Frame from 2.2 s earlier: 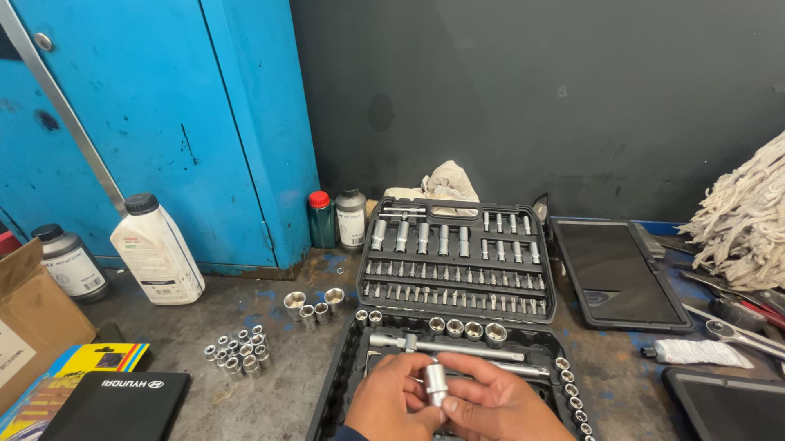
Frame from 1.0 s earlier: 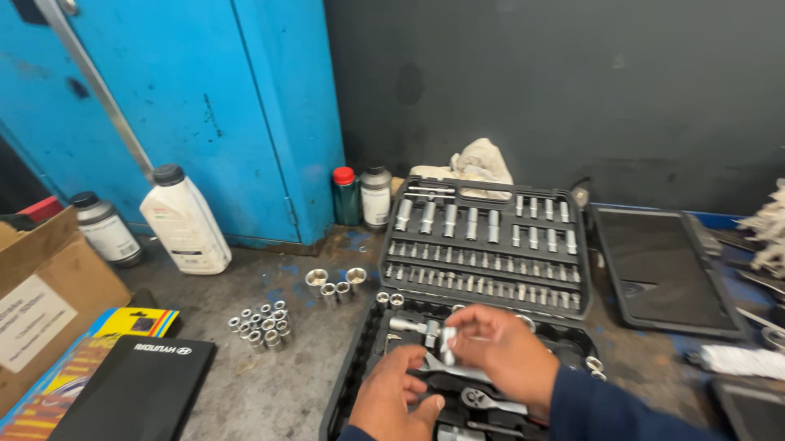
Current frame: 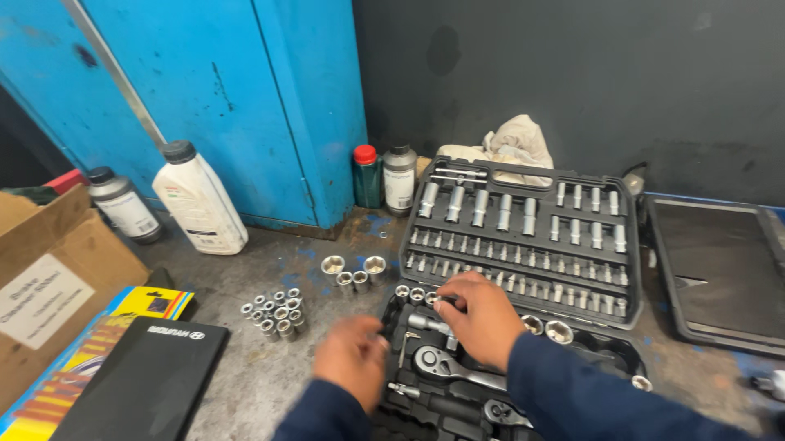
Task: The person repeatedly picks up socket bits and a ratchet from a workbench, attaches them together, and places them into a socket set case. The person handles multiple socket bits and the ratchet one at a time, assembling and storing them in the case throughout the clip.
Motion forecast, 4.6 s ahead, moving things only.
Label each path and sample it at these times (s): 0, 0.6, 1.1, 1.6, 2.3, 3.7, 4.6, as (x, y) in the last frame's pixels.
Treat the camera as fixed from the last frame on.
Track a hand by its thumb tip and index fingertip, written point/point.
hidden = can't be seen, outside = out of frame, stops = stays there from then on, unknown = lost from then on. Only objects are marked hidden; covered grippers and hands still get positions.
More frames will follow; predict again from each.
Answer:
medium chrome socket: (346, 282) (342, 288) (432, 388) outside (469, 329) (466, 317) (466, 317)
medium chrome socket: (361, 281) (361, 281) (361, 281) (361, 281) (361, 281) (386, 314) (468, 393)
left hand: (381, 345)/(375, 325) (347, 295)/(341, 291) (415, 389)/(422, 387) outside/(471, 439) (439, 366)/(424, 338) (366, 328)/(368, 317) (456, 371)/(446, 390)
right hand: (439, 309)/(440, 295) (495, 403)/(488, 393) outside/(445, 366) outside/(466, 416) (474, 343)/(482, 334) (458, 383)/(444, 361) (465, 435)/(452, 378)

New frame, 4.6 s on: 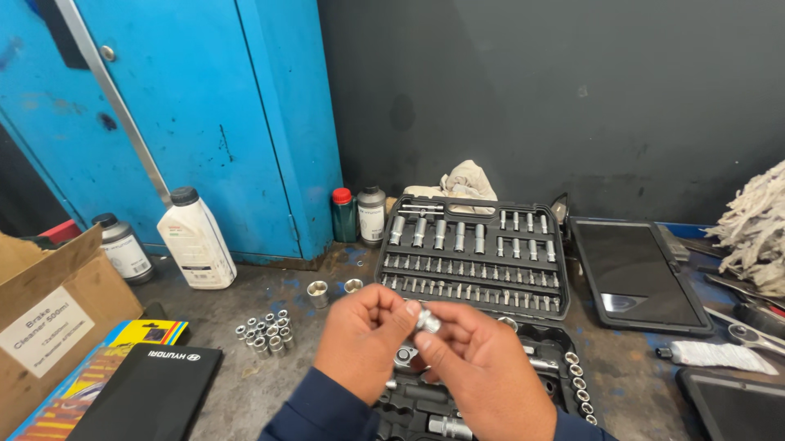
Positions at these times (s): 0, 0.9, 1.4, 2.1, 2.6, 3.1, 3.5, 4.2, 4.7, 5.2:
medium chrome socket: (424, 320) (454, 339) (430, 298) (415, 304) stops
large chrome socket: (353, 287) (353, 287) (353, 287) (353, 287) (356, 278) (412, 326) (435, 331) (470, 347) (537, 322) (522, 325)
left hand: (415, 305)/(410, 322) (457, 343)/(447, 322) (426, 348)/(425, 349) (354, 306)/(349, 295) (356, 287)/(354, 283) (408, 343)/(413, 338) (423, 336)/(431, 340) (466, 356)/(468, 357) (437, 363)/(438, 355) (373, 328)/(372, 325)
right hand: (422, 342)/(414, 315) (457, 357)/(450, 327) (429, 293)/(429, 289) (417, 295)/(417, 291) (443, 346)/(441, 337) (436, 359)/(436, 311) (449, 370)/(445, 306) (478, 359)/(464, 326) (535, 332)/(542, 328) (521, 321)/(527, 325)

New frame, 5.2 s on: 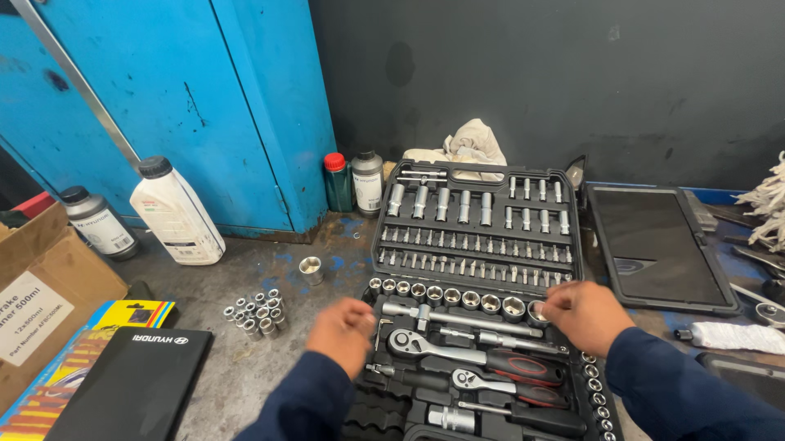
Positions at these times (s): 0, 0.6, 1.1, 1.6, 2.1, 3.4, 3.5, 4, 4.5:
large chrome socket: (312, 269) (310, 269) (420, 335) (459, 341) (460, 349) (582, 310) (594, 302) (571, 320) (568, 325)
left hand: (371, 320)/(370, 316) (316, 277)/(307, 272) (401, 315)/(416, 340) (432, 315)/(444, 327) (442, 345)/(452, 317) (447, 364)/(428, 329) (437, 360)/(422, 334) (362, 358)/(352, 330) outside
right hand: (539, 311)/(545, 314) (510, 370)/(503, 359) (460, 368)/(447, 333) (457, 387)/(465, 326) (456, 392)/(461, 345) (591, 316)/(589, 316) (603, 311)/(605, 310) (574, 336)/(580, 331) outside

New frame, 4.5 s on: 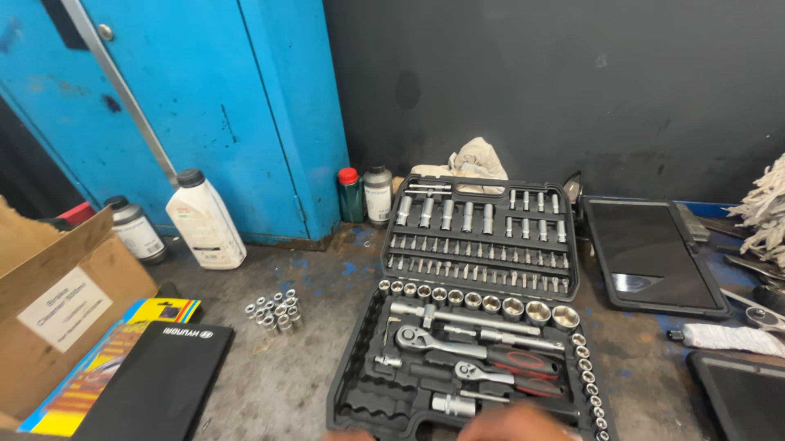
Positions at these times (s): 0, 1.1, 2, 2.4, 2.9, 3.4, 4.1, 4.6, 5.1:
small chrome socket: hidden (249, 331) (388, 400) (407, 398) (390, 330) (386, 330) (372, 430) (346, 358) (352, 350)
small chrome socket: hidden hidden hidden hidden (249, 324) (253, 344) hidden hidden hidden
left hand: (362, 429)/(375, 424) (257, 336)/(251, 320) (348, 366)/(352, 343) (250, 322)/(252, 304) (249, 323)/(247, 312) (266, 322)/(275, 321) (364, 422)/(367, 417) (338, 354)/(340, 354) (349, 346)/(348, 342)
right hand: outside/(469, 434) outside/(418, 440) (391, 348)/(364, 380) (411, 370)/(391, 382) (417, 319)/(382, 318) (406, 328)/(377, 296) (387, 421)/(377, 398) (396, 394)/(393, 386) (392, 374)/(386, 369)

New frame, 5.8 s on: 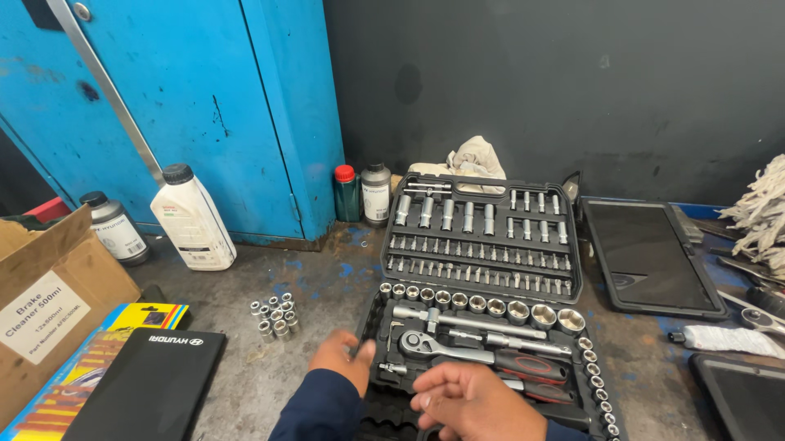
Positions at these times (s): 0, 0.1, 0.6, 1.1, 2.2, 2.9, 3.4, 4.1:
small chrome socket: hidden (364, 373) (416, 362) (414, 350) (367, 341) stops
left hand: (370, 347)/(359, 350) (360, 334)/(378, 350) (397, 340)/(410, 328) (395, 330)/(409, 328) (363, 342)/(367, 331) (292, 328)/(282, 320) (291, 325)/(268, 321) (365, 343)/(370, 325)
right hand: (427, 407)/(419, 395) (421, 406)/(413, 384) (417, 381)/(412, 342) (418, 372)/(417, 354) (418, 406)/(413, 404) (419, 406)/(414, 404) (417, 400)/(412, 401) (400, 390)/(397, 342)

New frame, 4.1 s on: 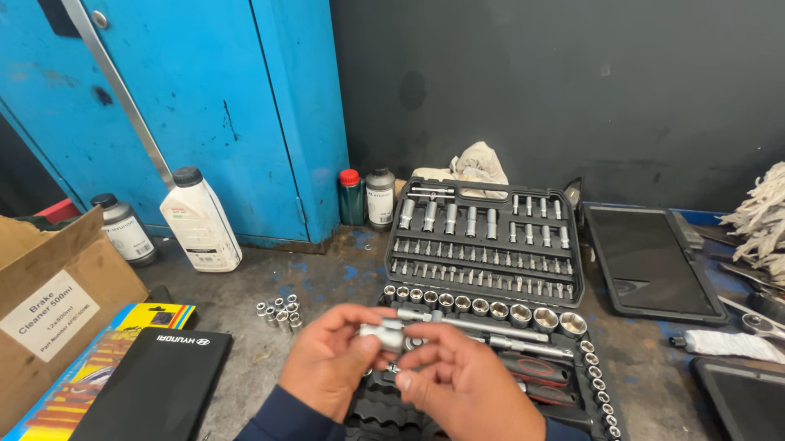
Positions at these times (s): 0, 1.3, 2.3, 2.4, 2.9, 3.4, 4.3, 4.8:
small chrome socket: (383, 336) (418, 379) (371, 306) (377, 305) hidden hidden (382, 307) (382, 307)
small chrome socket: (384, 360) hidden hidden hidden hidden (367, 318) (416, 368) (376, 320)
left hand: (372, 341)/(377, 323) (384, 356)/(393, 373) (370, 301)/(361, 300) (378, 300)/(368, 297) (390, 310)/(384, 302) (359, 290)/(378, 291) (409, 356)/(411, 346) (369, 317)/(365, 312)
right hand: (406, 386)/(403, 341) (422, 410)/(430, 383) (424, 399)/(427, 389) (426, 397)/(429, 388) (431, 395)/(432, 385) (433, 386)/(433, 376) (416, 380)/(417, 371) (426, 389)/(425, 382)

